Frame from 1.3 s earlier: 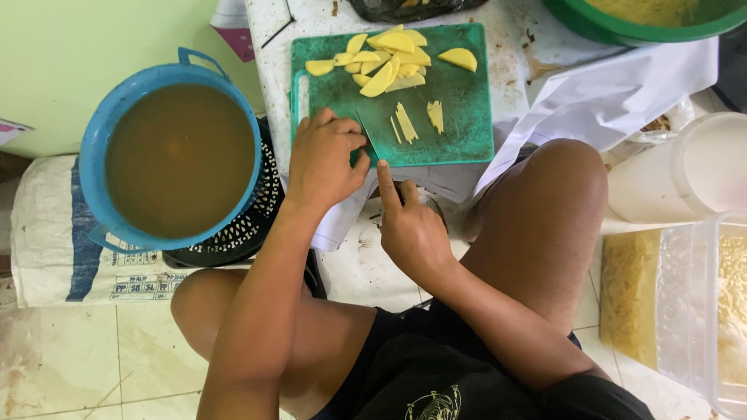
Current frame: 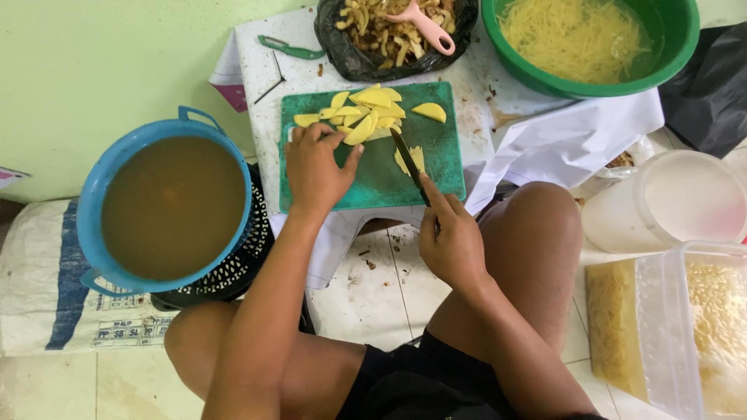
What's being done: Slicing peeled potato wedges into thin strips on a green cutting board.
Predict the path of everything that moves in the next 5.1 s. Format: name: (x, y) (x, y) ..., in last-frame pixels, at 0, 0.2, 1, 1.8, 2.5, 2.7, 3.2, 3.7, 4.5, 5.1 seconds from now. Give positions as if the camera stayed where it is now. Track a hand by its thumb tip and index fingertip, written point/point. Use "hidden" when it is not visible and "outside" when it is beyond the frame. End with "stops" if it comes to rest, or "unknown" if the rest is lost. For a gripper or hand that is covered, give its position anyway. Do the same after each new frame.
dark-bladed kitchen knife: (412, 168) (415, 169) (387, 173) (374, 177) (360, 189) (358, 191) (355, 193) (355, 195) (358, 193) (376, 187)
yellow potato wedge: (361, 129) (366, 129) (349, 141) (342, 183) stops
yellow potato wedge: hidden hidden (361, 130) (345, 139) stops
left hand: (355, 148)/(344, 138) (360, 149)/(352, 142) (336, 143)/(336, 139) (331, 174)/(335, 160) (340, 190)/(341, 185) (341, 189)/(343, 184) (339, 190)/(341, 185) stops
right hand: (434, 213)/(423, 174) (436, 212)/(427, 173) (409, 210)/(396, 175) (398, 219)/(384, 183) (389, 228)/(369, 197) (386, 231)/(364, 198) (384, 237)/(360, 201) (385, 243)/(361, 202) (389, 239)/(364, 200) (402, 227)/(383, 195)

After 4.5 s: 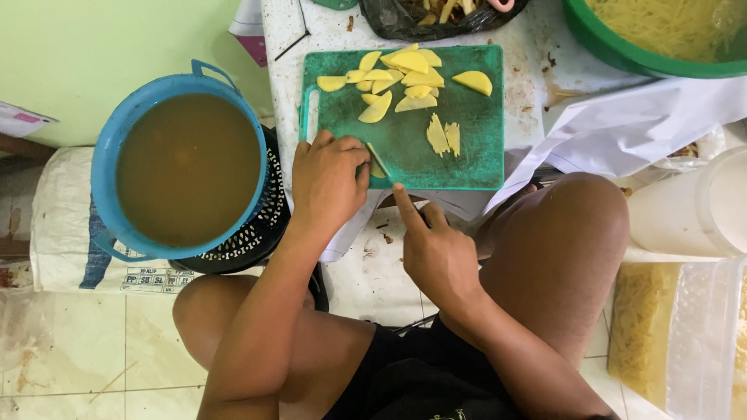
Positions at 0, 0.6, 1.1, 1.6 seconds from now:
dark-bladed kitchen knife: (389, 176) (411, 171) (387, 179) (386, 180)
right hand: (418, 230)/(395, 185) (435, 220)/(418, 182) (413, 232)/(391, 189) (413, 233)/(390, 187)

